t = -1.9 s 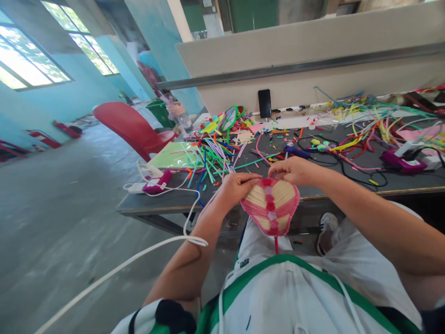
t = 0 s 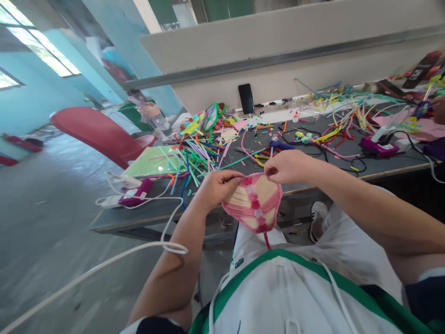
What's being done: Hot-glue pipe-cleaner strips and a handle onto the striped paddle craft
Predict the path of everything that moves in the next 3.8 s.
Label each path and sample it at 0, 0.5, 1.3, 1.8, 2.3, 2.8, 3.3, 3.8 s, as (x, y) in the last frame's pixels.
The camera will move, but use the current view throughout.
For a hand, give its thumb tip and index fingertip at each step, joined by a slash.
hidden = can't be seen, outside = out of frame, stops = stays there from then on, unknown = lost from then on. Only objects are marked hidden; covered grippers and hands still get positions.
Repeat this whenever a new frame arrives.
pink striped heart-shaped paddle craft: (254, 201) (253, 202) (254, 202) (240, 188) (244, 158) (230, 141) (234, 144) (234, 144)
left hand: (242, 180)/(246, 179) (249, 178)/(252, 178) (247, 177)/(250, 178) (228, 168)/(230, 168) (194, 163)/(199, 162) (199, 176)/(203, 174) (211, 183)/(218, 180) (227, 181)/(232, 179)
right hand: (272, 177)/(269, 178) (270, 179)/(269, 180) (265, 175)/(266, 178) (269, 185)/(270, 174) (253, 165)/(256, 167) (228, 141)/(229, 143) (252, 137)/(248, 138) (265, 169)/(260, 172)

